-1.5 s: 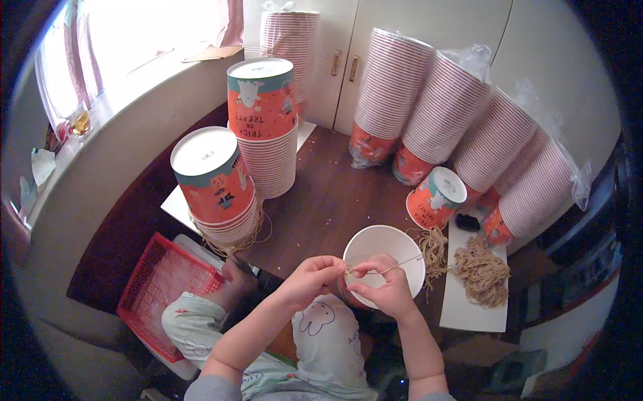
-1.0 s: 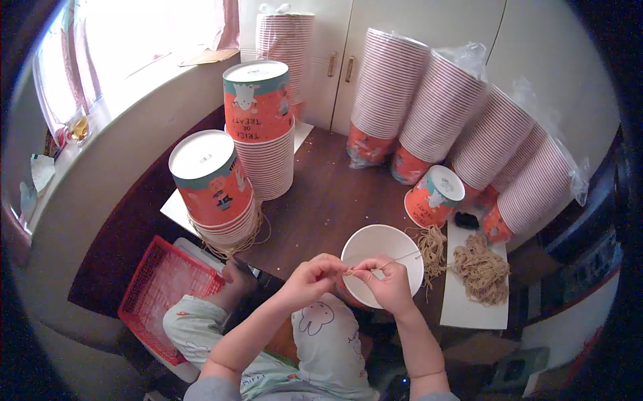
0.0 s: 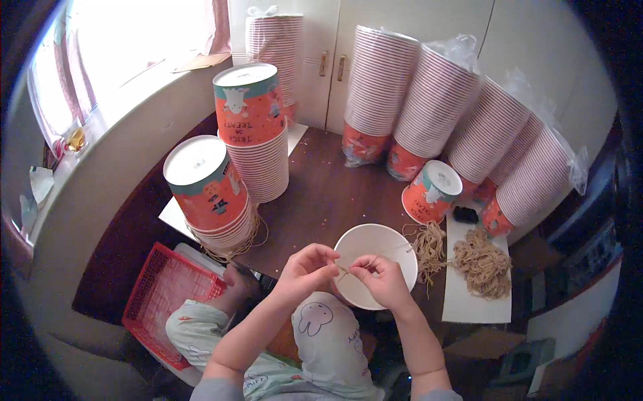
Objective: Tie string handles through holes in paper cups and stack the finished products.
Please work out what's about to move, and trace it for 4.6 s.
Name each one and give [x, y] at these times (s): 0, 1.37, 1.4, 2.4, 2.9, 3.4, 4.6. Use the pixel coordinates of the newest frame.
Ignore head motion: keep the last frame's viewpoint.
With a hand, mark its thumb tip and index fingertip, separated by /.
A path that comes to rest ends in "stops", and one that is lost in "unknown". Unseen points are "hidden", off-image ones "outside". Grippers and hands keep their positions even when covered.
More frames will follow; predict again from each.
left hand: [336, 268]/[337, 257] [343, 272]/[340, 267] [343, 272]/[340, 268] [342, 273]/[342, 269] [342, 274]/[341, 271] [348, 275]/[346, 268] [334, 290]/[332, 272]
right hand: [353, 269]/[351, 265] [351, 268]/[352, 265] [352, 268]/[352, 265] [352, 269]/[353, 264] [355, 268]/[356, 266] [357, 262]/[364, 253] [388, 245]/[367, 243]

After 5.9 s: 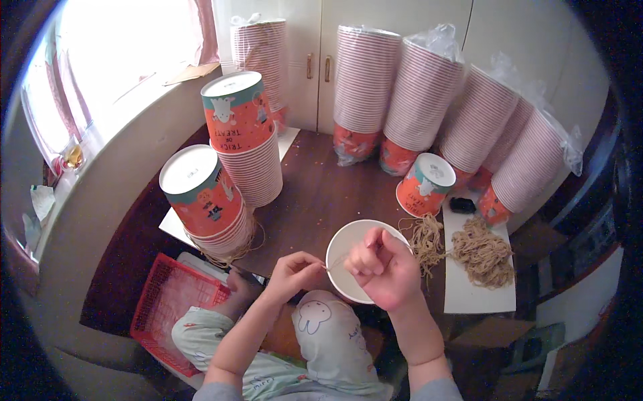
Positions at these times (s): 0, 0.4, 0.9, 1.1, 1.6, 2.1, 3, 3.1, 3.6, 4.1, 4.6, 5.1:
orange printed paper cup: [368, 261] [361, 263] [167, 118] [164, 133] [200, 173] [201, 187] stops
orange printed paper cup: [425, 185] [425, 185] [425, 185] [425, 185] [425, 185] [425, 185] [396, 181] [384, 186] [368, 240] [361, 241] [370, 257] [378, 254]
piece of tan twine: [345, 262] [373, 258] hidden hidden hidden hidden hidden hidden hidden hidden hidden hidden
left hand: [320, 264]/[322, 265] [324, 251]/[317, 244] [139, 178]/[132, 188] [139, 183]/[138, 182] [180, 221]/[177, 219] [201, 195]/[192, 173] [273, 228]/[271, 203] [288, 225]/[281, 188] [323, 242]/[325, 218] [323, 259]/[316, 225] [335, 278]/[323, 244] [339, 293]/[319, 262]
right hand: [387, 228]/[373, 246] [345, 262]/[326, 281] [249, 234]/[247, 246] [235, 198]/[232, 207] [253, 209]/[250, 216] [260, 223]/[258, 224] [429, 177]/[430, 176] [429, 177]/[427, 176] [391, 227]/[381, 228] [417, 246]/[409, 244] [421, 239]/[420, 236] [413, 224]/[414, 223]

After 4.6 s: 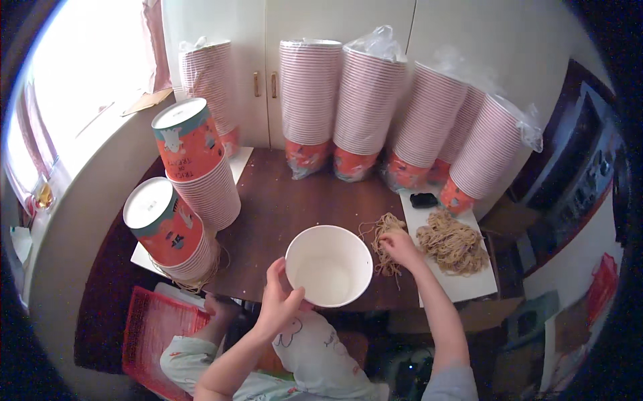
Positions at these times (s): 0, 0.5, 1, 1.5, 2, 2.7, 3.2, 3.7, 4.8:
piece of tan twine: hidden [372, 227] [358, 241] [334, 254] [348, 249] [358, 242] [356, 243] [354, 244] [303, 252]
small bundle of twine: [387, 244] [387, 244] [387, 244] [387, 244] [387, 244] [387, 244] [387, 244] [387, 244] [397, 229]
left hand: [299, 290]/[282, 259] [306, 304]/[282, 277] [312, 305]/[303, 284] [305, 280]/[320, 283] [308, 292]/[305, 288] [289, 264]/[288, 258] [290, 272]/[288, 267] [291, 271]/[289, 265] [251, 279]/[251, 279]
right hand: [383, 240]/[381, 237] [374, 226]/[375, 225] [358, 236]/[350, 231] [322, 285]/[313, 275] [317, 287]/[311, 277] [309, 265]/[308, 263] [304, 266]/[304, 264] [301, 266]/[300, 265] [400, 200]/[407, 202]

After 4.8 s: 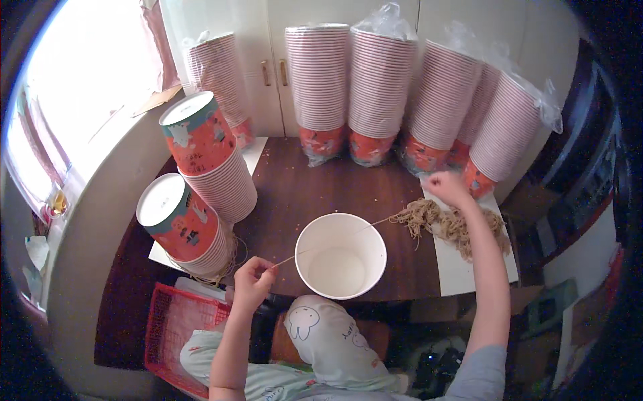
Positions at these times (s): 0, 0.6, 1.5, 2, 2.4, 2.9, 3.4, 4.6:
piece of tan twine: [323, 241] [288, 254] [304, 229] [301, 233] [307, 222] [316, 220] [304, 241] [298, 253]
left hand: [271, 270]/[271, 269] [267, 242]/[267, 240] [289, 230]/[293, 223] [292, 231]/[293, 222] [283, 230]/[285, 224] [309, 247]/[315, 243] [302, 241]/[307, 239] [294, 247]/[293, 231]
right hand: [422, 185]/[429, 187] [324, 245]/[321, 235] [328, 233]/[321, 225] [303, 238]/[303, 241] [326, 210]/[321, 205] [317, 195]/[310, 188] [314, 247]/[318, 241] [300, 257]/[300, 247]

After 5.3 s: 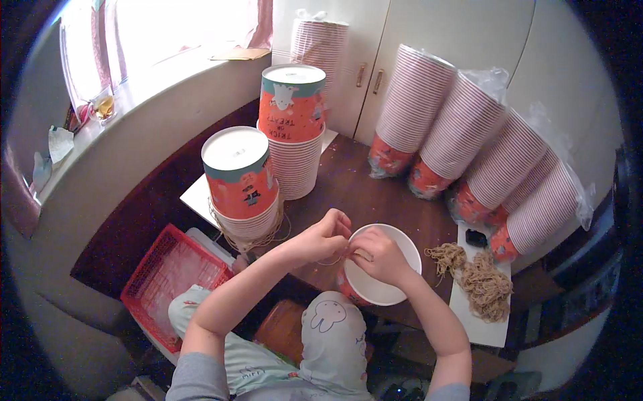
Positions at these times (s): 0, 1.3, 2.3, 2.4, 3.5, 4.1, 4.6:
piece of tan twine: [346, 253] [349, 252] [351, 255] [351, 256] [347, 263] [386, 247] [365, 267]
left hand: [344, 243]/[346, 224] [344, 256]/[346, 247] [346, 253]/[348, 256] [345, 253]/[345, 257] [340, 267]/[338, 263] [341, 262]/[343, 264] [348, 261]/[350, 265]
right hand: [352, 258]/[353, 252] [354, 255]/[358, 249] [356, 258]/[358, 253] [356, 261]/[356, 254] [341, 271]/[334, 266] [429, 204]/[425, 193] [407, 262]/[411, 253]

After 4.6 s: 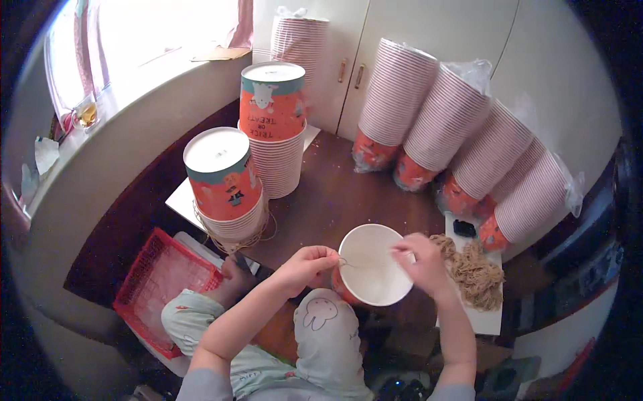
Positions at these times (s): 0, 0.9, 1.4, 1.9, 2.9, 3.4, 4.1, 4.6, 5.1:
left hand: [336, 258]/[339, 262] [336, 256]/[342, 255] [341, 265]/[341, 259] [345, 259]/[344, 257] [339, 258]/[339, 245] [345, 269]/[339, 265] [342, 260]/[340, 258] [341, 261]/[343, 256] [336, 264]/[335, 258]
right hand: [396, 256]/[399, 248] [350, 258]/[351, 254] [353, 254]/[355, 252] [357, 257]/[358, 255] [353, 260]/[352, 258] [354, 258]/[355, 255] [353, 261]/[354, 257] [357, 260]/[357, 258] [358, 259]/[358, 254]

